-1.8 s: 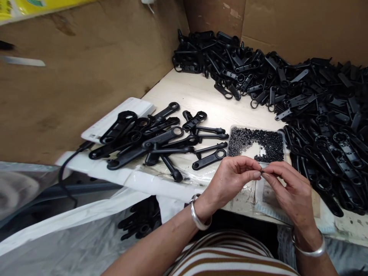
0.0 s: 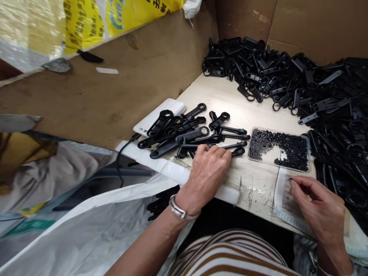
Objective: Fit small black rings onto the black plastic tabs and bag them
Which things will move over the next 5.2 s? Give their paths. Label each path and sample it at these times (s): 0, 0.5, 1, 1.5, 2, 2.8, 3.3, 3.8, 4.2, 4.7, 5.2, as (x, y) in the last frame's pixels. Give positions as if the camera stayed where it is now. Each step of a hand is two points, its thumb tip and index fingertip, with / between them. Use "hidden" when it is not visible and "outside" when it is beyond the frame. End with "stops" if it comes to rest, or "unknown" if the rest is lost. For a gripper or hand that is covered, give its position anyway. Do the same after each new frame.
black plastic tab with ring end: (231, 154) (263, 182) (263, 181) (262, 182) (267, 181) (270, 181) (272, 180) (264, 181) (267, 181) stops
tiny black pin with spring: (290, 179) (296, 186) (279, 187) (275, 184) hidden hidden hidden hidden hidden hidden hidden
left hand: (224, 159)/(228, 164) (251, 179)/(258, 188) (257, 186)/(262, 185) (257, 187)/(261, 186) (265, 183)/(267, 181) (259, 179)/(264, 189) (261, 178)/(265, 190) (257, 185)/(262, 185) (258, 185)/(262, 187) stops
right hand: (293, 184)/(293, 183) (299, 189)/(296, 190) (284, 189)/(280, 191) (279, 189)/(276, 191) (284, 191)/(280, 193) (279, 190)/(275, 194) (279, 191)/(274, 194) (279, 190)/(275, 193) (280, 190)/(276, 192) (272, 189)/(270, 190) (275, 187)/(270, 185)

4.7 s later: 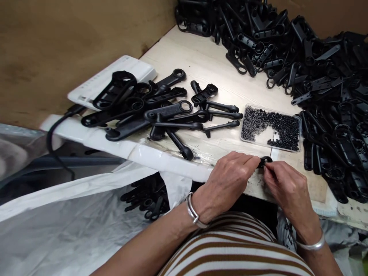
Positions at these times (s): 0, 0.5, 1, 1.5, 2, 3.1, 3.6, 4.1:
black plastic tab with ring end: (260, 162) (261, 162) (262, 160) (260, 161) (269, 156) outside hidden hidden
bunch of black plastic tabs: (191, 117) (191, 117) (191, 117) (191, 117) (191, 117) (191, 117) (191, 117) (199, 116)
left hand: (249, 164)/(254, 168) (249, 166)/(254, 169) (247, 165)/(253, 173) (249, 164)/(255, 165) (262, 161)/(263, 161) (247, 159)/(259, 155) (251, 150)/(255, 156) (218, 119)/(217, 110)
right hand: (266, 170)/(264, 170) (268, 167)/(263, 165) (267, 166)/(266, 173) (270, 164)/(273, 156) (269, 159)/(275, 146) outside outside (314, 141)/(310, 132)

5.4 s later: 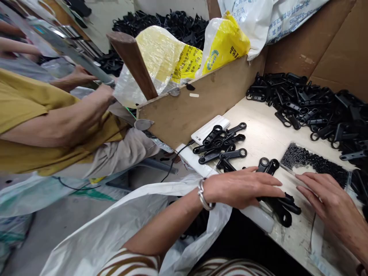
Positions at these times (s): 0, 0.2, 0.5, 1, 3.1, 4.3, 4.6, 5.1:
black plastic tab with ring end: hidden hidden hidden hidden (290, 193) (293, 195) (326, 210) (305, 219)
bunch of black plastic tabs: (270, 192) (268, 190) (267, 188) (267, 191) (271, 198) (278, 198) (277, 193) (279, 181)
bunch of black plastic tabs: (219, 141) (219, 141) (227, 140) (227, 144) (235, 151) (250, 159) stops
left hand: (258, 200)/(284, 199) (241, 137)/(248, 132) (233, 127)/(236, 126) (243, 141)/(242, 134) (229, 137)/(237, 133) (273, 226)/(284, 230) (272, 213)/(279, 214) (278, 181)/(278, 187)
right hand: (302, 191)/(295, 178) (294, 184)/(284, 175) (285, 169)/(259, 163) (270, 170)/(261, 172) (308, 205)/(300, 187) (317, 203)/(305, 193) (351, 222)/(339, 211) (337, 208)/(325, 203)

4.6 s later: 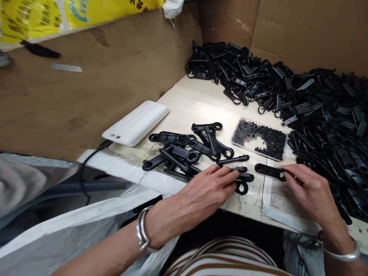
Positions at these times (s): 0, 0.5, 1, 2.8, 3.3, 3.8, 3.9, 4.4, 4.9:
black plastic tab with ring end: (270, 172) (257, 185) stops
bunch of black plastic tabs: (235, 170) (234, 158) (229, 163) stops
tiny black pin with spring: hidden hidden hidden hidden hidden (285, 155) (286, 156) (285, 168) (283, 169)
left hand: (227, 191)/(235, 189) (227, 160)/(230, 166) (243, 131)/(251, 137) (269, 144)/(266, 150) (264, 143)/(266, 149) (271, 147)/(270, 145) (277, 153)/(273, 147) (294, 172)/(280, 165) (291, 174)/(279, 169)
right hand: (287, 174)/(280, 168) (278, 167)/(272, 166) (283, 152)/(280, 149) (293, 164)/(293, 161) (288, 164)/(287, 164) (286, 156)/(286, 153) (287, 158)/(287, 154) (285, 170)/(285, 167) (282, 170)/(281, 170)

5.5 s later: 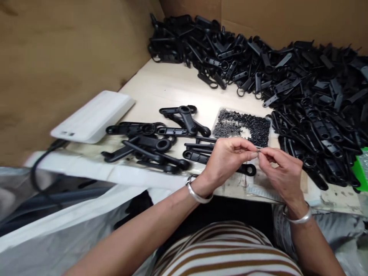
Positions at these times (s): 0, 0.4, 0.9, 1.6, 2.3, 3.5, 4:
black plastic tab with ring end: (243, 169) (244, 169) (249, 169) (249, 169) (249, 171) (255, 169) hidden
tiny black pin with spring: (258, 150) (262, 160) (257, 171) hidden hidden hidden hidden
left hand: (264, 155)/(258, 152) (242, 165)/(248, 166) (243, 175)/(243, 175) (239, 171)/(245, 174) (239, 174)/(246, 170) (239, 174)/(248, 173) (236, 172)/(248, 168)
right hand: (262, 154)/(256, 157) (265, 161)/(262, 163) (262, 172)/(258, 175) (254, 176)/(252, 180) (263, 176)/(260, 176) (255, 173)/(256, 182) (261, 177)/(252, 181)

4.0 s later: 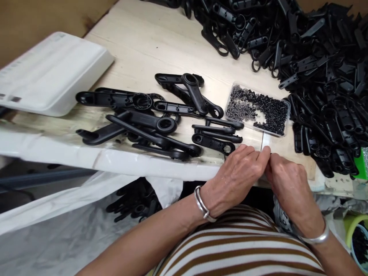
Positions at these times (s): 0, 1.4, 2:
left hand: (254, 161)/(266, 156) (237, 146)/(242, 139) (215, 137)/(217, 143)

